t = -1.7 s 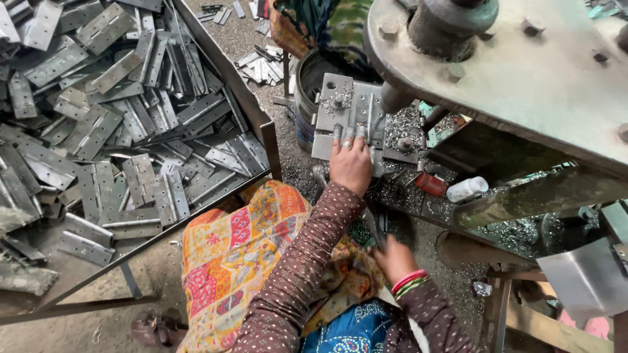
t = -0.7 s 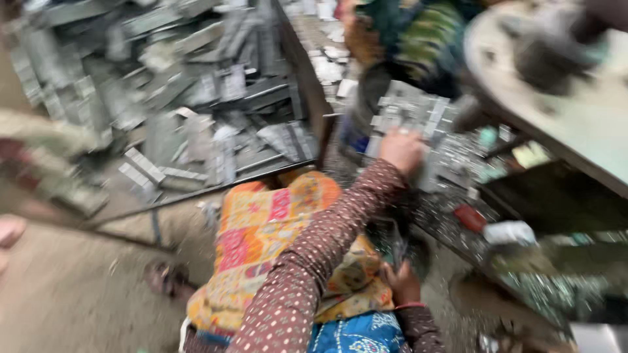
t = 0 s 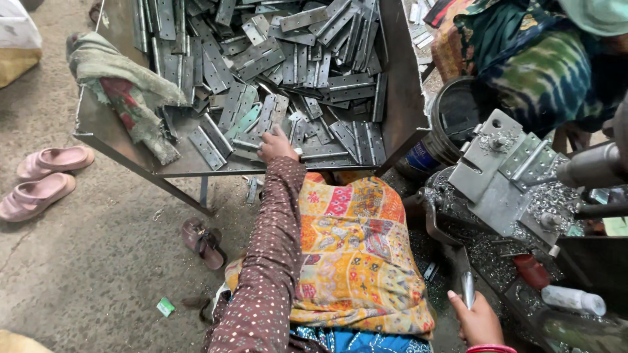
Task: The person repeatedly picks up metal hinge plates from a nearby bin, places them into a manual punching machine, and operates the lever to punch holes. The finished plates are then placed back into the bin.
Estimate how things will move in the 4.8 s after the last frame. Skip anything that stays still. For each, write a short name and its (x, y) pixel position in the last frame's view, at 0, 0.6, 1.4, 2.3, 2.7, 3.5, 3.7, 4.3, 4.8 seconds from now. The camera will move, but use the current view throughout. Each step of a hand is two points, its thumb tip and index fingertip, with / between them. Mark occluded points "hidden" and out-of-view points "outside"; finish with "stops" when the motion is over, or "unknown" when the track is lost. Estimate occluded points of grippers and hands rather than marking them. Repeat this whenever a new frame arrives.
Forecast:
metal press lever: (465, 279) (461, 270) (457, 277) (436, 274) (442, 273) (454, 271) (456, 272) (458, 275) (453, 273)
steel hinge plate: (293, 135) (491, 146) (518, 197) (524, 179) (535, 165) (533, 167) (513, 221) (498, 183) (521, 190)
left hand: (293, 153)/(277, 134) (449, 148)/(452, 123) (503, 218)/(490, 195) (492, 199)/(489, 190) (505, 187)/(499, 182) (497, 191)/(498, 185) (471, 229)/(487, 213) (486, 198)/(489, 175) (499, 216)/(494, 197)
right hand: (451, 293)/(458, 303) (448, 289)/(461, 297) (442, 288)/(459, 297) (423, 289)/(434, 292) (429, 287)/(439, 291) (439, 288)/(454, 298) (442, 286)/(459, 294) (442, 287)/(459, 296) (439, 289)/(453, 296)

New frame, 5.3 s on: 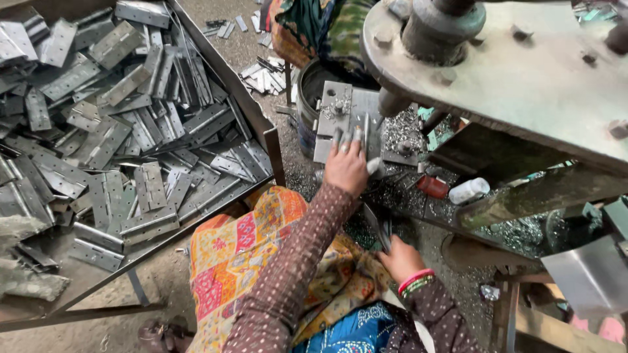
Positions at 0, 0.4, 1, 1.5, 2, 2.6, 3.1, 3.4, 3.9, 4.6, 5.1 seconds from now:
metal press lever: (379, 229) (374, 232) (378, 226) (393, 230) (400, 237) (401, 237) (383, 231) (376, 229) stops
steel hinge plate: (365, 135) (366, 125) (366, 106) (367, 109) (367, 109) (367, 109) (367, 109) (367, 109) (367, 109) (367, 109) hidden
steel hinge plate: (150, 186) (150, 186) (150, 186) (150, 186) (142, 186) (146, 186) (290, 128) (349, 143) (364, 159) (368, 127) (362, 129)
left hand: (365, 158)/(358, 148) (363, 149)/(360, 143) (364, 129)/(362, 127) (287, 151)/(284, 133) (152, 190)/(135, 186) (158, 194)/(146, 186) (298, 160)/(273, 127) (336, 154)/(335, 137) (371, 184)/(354, 164) (364, 155)/(359, 142) (357, 155)/(354, 148)
right hand: (377, 254)/(389, 250) (373, 254)/(388, 249) (374, 250)/(387, 252) (387, 251)/(402, 254) (387, 255)/(399, 256) (389, 259)/(401, 257) (378, 252)/(392, 249) (373, 250)/(388, 248) (373, 245)/(392, 244) (379, 254)/(390, 249) (373, 249)/(387, 245)

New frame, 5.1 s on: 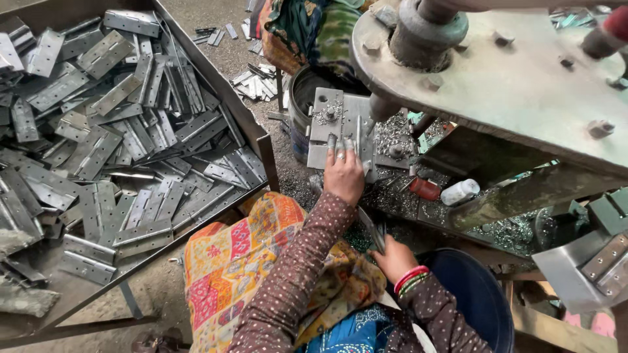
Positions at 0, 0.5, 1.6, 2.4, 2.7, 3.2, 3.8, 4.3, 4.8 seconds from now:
metal press lever: (373, 230) (375, 234) (375, 230) (374, 234) (369, 235) (373, 228) (366, 241) (364, 242) (372, 240)
steel hinge plate: (357, 135) (362, 123) (362, 174) (347, 144) (360, 147) (361, 131) (358, 134) (361, 123) (368, 113)
left hand: (353, 161)/(350, 154) (360, 151)/(355, 142) (354, 196)/(354, 180) (346, 167)/(337, 152) (359, 175)/(354, 163) (357, 159)/(354, 147) (354, 165)/(351, 159) (360, 152)/(357, 144) (368, 142)/(366, 137)

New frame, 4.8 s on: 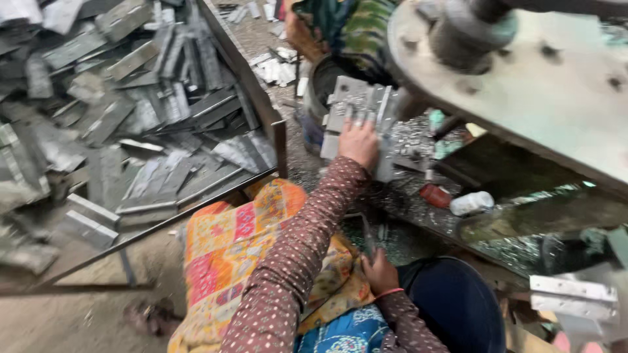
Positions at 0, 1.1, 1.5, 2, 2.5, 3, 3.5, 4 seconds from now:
metal press lever: (369, 236) (393, 234) (378, 233) (370, 234) stops
steel hinge plate: (172, 176) (159, 172) (242, 143) (374, 159) (379, 149) (378, 143) (374, 136) (374, 131)
left hand: (377, 138)/(375, 132) (182, 171)/(179, 167) (240, 137)/(230, 117) (376, 180)/(359, 162) (362, 173)/(360, 158) (358, 167)/(359, 152) (360, 158)/(358, 146) (362, 156)/(361, 147)
right hand: (363, 256)/(376, 253) (384, 257)/(397, 259) (372, 254)/(385, 254) (366, 254)/(381, 250) stops

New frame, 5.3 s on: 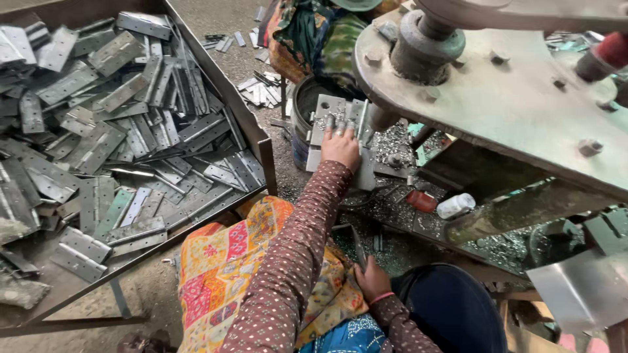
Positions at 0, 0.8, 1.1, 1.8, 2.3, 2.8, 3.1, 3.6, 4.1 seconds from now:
metal press lever: (358, 248) (370, 238) (370, 236) (373, 241) (367, 243) (370, 242) (362, 251) (368, 248) (385, 243)
steel hinge plate: (360, 122) (365, 173) (346, 148) (362, 169) (363, 156) (362, 142) (360, 133) (365, 122) (364, 120)
left hand: (354, 142)/(353, 141) (362, 181)/(360, 179) (349, 169)/(349, 149) (369, 189)/(353, 170) (357, 173)/(355, 165) (357, 166)/(355, 160) (359, 159)/(357, 155) (364, 154)/(362, 151) (179, 216)/(154, 207)
right hand: (355, 262)/(366, 256) (363, 258)/(378, 258) (364, 257)/(381, 256) (368, 259)/(381, 254) (368, 262)/(377, 259) (368, 262)/(381, 259) (358, 266)/(370, 263) (363, 268)/(375, 262) (379, 265)/(391, 266)

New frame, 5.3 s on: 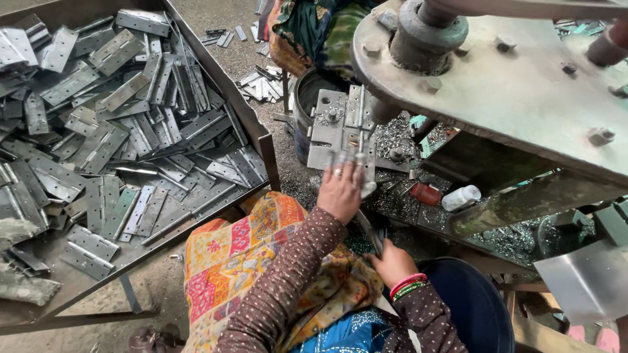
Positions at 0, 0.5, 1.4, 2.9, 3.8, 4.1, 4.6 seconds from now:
steel hinge plate: (351, 165) (362, 150) (361, 149) (363, 124) (361, 136) (376, 181) (348, 149)
left hand: (359, 182)/(360, 161) (354, 171)/(353, 161) (365, 260)/(364, 251) (360, 151)/(360, 149) (360, 168)/(356, 162) (362, 197)/(364, 187) (349, 157)/(347, 139)
right hand: (369, 253)/(385, 249) (367, 257)/(379, 252) (378, 247)/(388, 240) (360, 256)/(372, 252) (368, 251)/(385, 249) stops

